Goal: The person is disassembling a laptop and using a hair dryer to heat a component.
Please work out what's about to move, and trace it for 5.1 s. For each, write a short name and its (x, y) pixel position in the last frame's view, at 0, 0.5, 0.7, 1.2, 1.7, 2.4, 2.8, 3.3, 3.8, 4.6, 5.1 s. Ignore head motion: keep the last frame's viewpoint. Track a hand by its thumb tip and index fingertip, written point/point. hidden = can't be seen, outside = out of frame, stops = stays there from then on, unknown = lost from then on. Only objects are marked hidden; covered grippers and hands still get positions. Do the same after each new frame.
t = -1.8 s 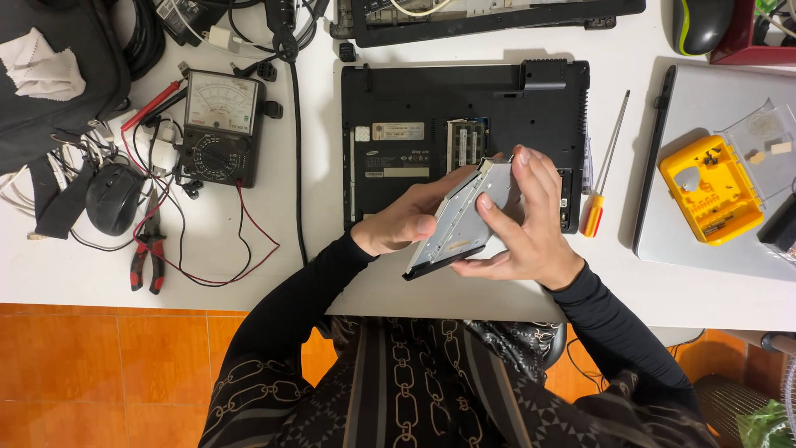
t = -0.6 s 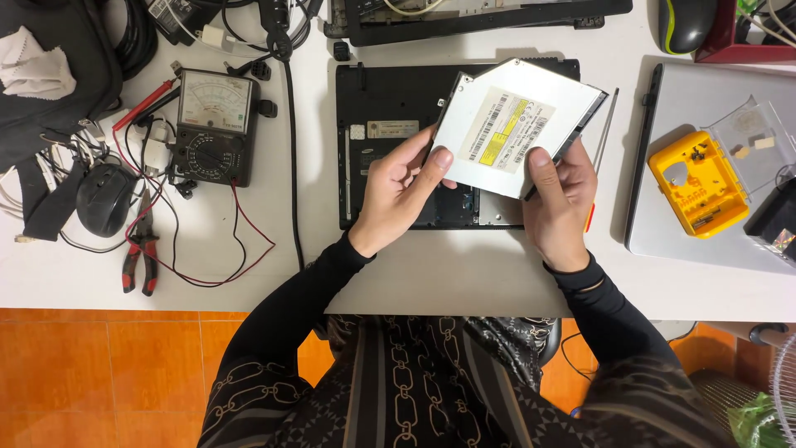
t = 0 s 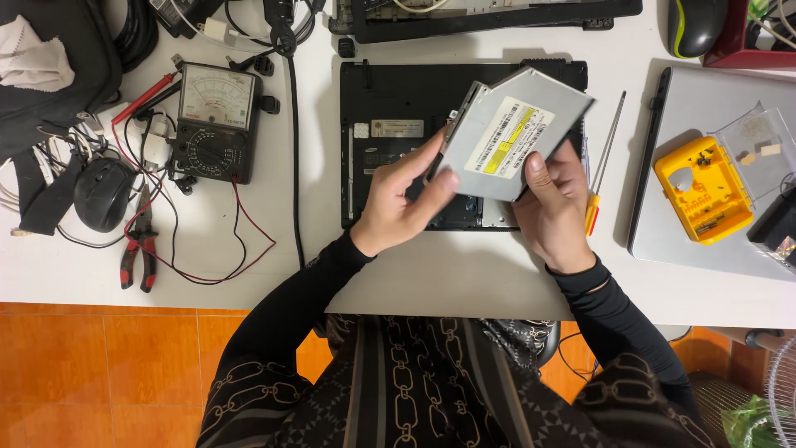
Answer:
silver optical disc drive: (512, 133) (455, 174) (454, 172) (468, 172) (465, 173) (468, 181) (475, 180) (472, 182) (470, 182) (450, 183) (455, 203)
left hand: (454, 182)/(443, 128) (468, 242)/(416, 101) (460, 238)/(412, 92) (467, 249)/(444, 104) (453, 231)/(447, 111) (448, 247)/(445, 119) (454, 249)/(445, 120) (456, 248)/(445, 119) (455, 250)/(445, 119) (449, 250)/(429, 119) (447, 267)/(425, 143)
right hand: (538, 157)/(530, 123) (495, 182)/(486, 134) (487, 186)/(504, 133) (465, 242)/(480, 137) (471, 248)/(480, 140) (476, 252)/(488, 145) (482, 252)/(493, 147) (472, 253)/(481, 152) (469, 253)/(478, 152) (457, 262)/(456, 159) (461, 256)/(458, 167)

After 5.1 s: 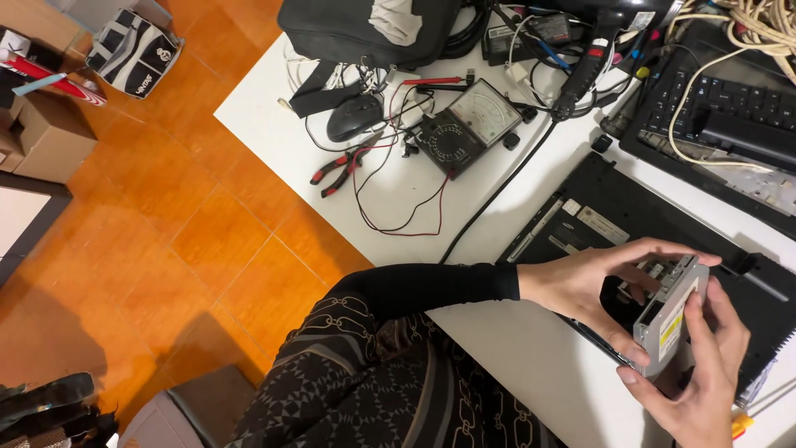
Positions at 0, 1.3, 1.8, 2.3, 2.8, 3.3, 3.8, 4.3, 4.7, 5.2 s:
silver optical disc drive: (669, 317) (729, 327) (720, 332) (705, 325) (738, 352) (726, 341) (725, 348) (706, 339) (705, 335) (751, 285)
left hand: (628, 358)/(687, 258) (678, 295)/(692, 272) (678, 284)/(684, 275) (682, 288)/(688, 278) (689, 312)/(689, 297) (687, 295)/(688, 286) (688, 301)/(688, 291) (678, 292)/(672, 286) (681, 290)/(673, 283) (668, 246)/(676, 253)
right hand: (615, 359)/(697, 294) (762, 355)/(767, 333) (745, 361)/(763, 340) (740, 360)/(742, 336) (783, 384)/(753, 366) (768, 395)/(772, 368) (752, 395)/(775, 393) (730, 400)/(762, 390) (720, 391)/(760, 391) (756, 345)/outside

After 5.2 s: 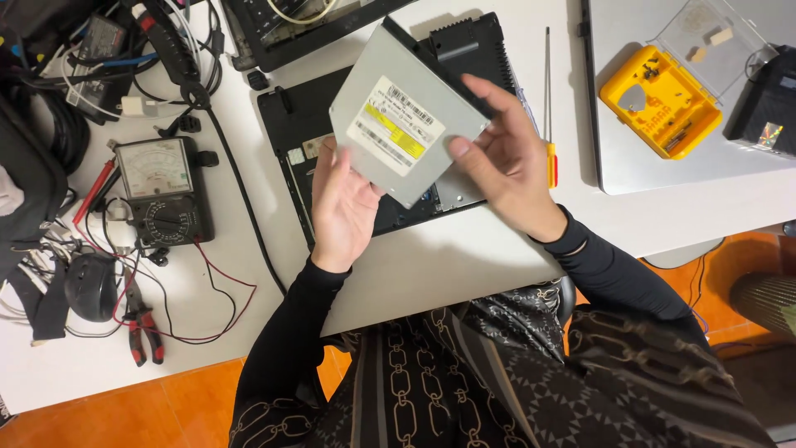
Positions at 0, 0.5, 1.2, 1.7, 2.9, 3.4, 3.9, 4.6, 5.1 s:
silver optical disc drive: (404, 112) (407, 196) (360, 153) (363, 160) (375, 171) (378, 177) (380, 179) (362, 174) (364, 169)
left hand: (331, 156)/(351, 144) (321, 164)/(398, 129) (307, 162)/(368, 122) (338, 163)/(365, 111) (355, 183)/(403, 155) (355, 196)/(399, 146) (358, 197)/(405, 146) (302, 164)/(343, 108) (288, 219)/(271, 111)
right hand: (452, 150)/(467, 85) (446, 167)/(439, 108) (373, 220)/(357, 113) (385, 233)/(357, 128) (386, 242)/(356, 139) (384, 246)/(354, 145) (387, 246)/(354, 151) (384, 244)/(372, 154) (392, 177)/(399, 158)

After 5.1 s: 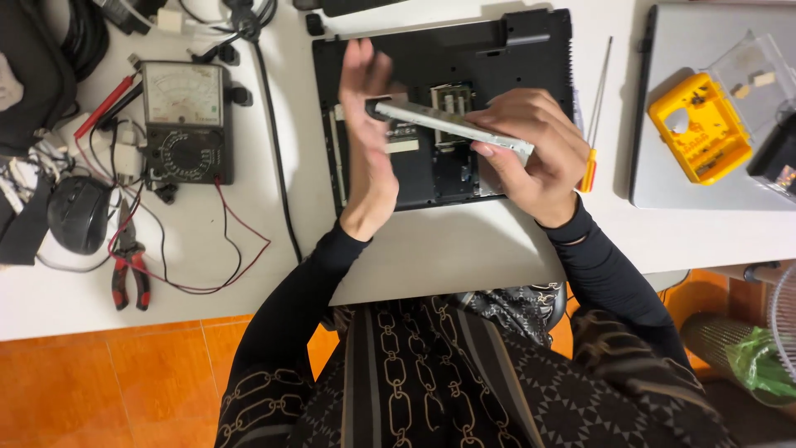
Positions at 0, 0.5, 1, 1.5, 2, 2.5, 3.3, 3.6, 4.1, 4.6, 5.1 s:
silver optical disc drive: (450, 127) (430, 118) (412, 90) (424, 106) (412, 86) (416, 79) (424, 85) (422, 83) (458, 142) (462, 151) (431, 101)
left hand: (372, 162)/(362, 43) (404, 124)/(391, 107) (363, 89)/(360, 56) (384, 107)/(377, 29) (378, 96)/(408, 78) (397, 103)/(410, 68) (418, 106)/(425, 91) (396, 79)/(415, 76) (435, 123)/(448, 118) (428, 120)/(435, 145) (366, 88)/(399, 88)
right hand: (469, 144)/(485, 124) (490, 138)/(507, 119) (473, 130)/(492, 89) (493, 139)/(510, 122) (520, 119)/(525, 89) (490, 123)/(490, 122) (492, 117)/(475, 120) (494, 117)/(476, 116) (518, 100)/(495, 95) (516, 105)/(493, 97) (498, 102)/(470, 104)

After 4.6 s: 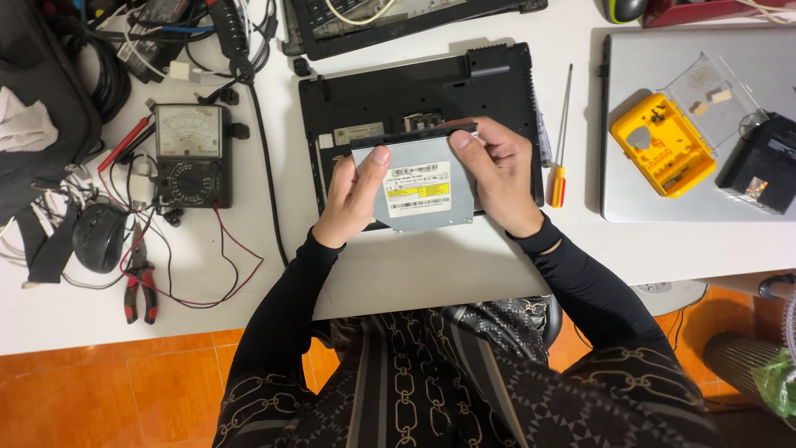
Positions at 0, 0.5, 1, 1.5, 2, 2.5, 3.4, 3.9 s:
silver optical disc drive: (417, 179) (389, 138) (377, 158) (363, 143) (362, 104) (379, 99) stops
left hand: (381, 154)/(396, 175) (331, 131)/(366, 129) (333, 161)/(368, 82) (304, 139)/(346, 70) (344, 138)/(336, 90) (366, 134)/(384, 122) (393, 165)/(396, 129) (389, 167)/(394, 132)
right hand: (457, 138)/(440, 132) (443, 136)/(424, 139) (433, 147)/(411, 160) (429, 157)/(401, 168) (432, 159)/(414, 146) (442, 139)/(415, 135) (437, 154)/(419, 141) (454, 141)/(420, 146)

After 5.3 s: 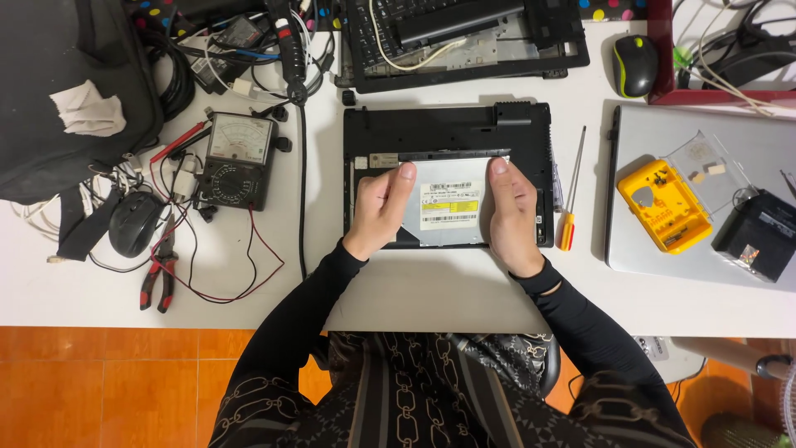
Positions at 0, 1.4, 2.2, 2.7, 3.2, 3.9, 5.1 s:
silver optical disc drive: (448, 199) (247, 148) (211, 110) (250, 105) (236, 101) (226, 102) (220, 104)
black hair dryer: (284, 22) (284, 22) (480, 128) (636, 211) (648, 217) (543, 140) (450, 101)
left hand: (408, 173)/(399, 203) (181, 166)/(223, 83) (158, 146)/(162, 87) (186, 129)/(249, 60) (166, 134)/(231, 57) (158, 134)/(190, 53) (161, 143)/(181, 61)
right hand: (500, 167)/(472, 177) (335, 100)/(339, 114) unknown

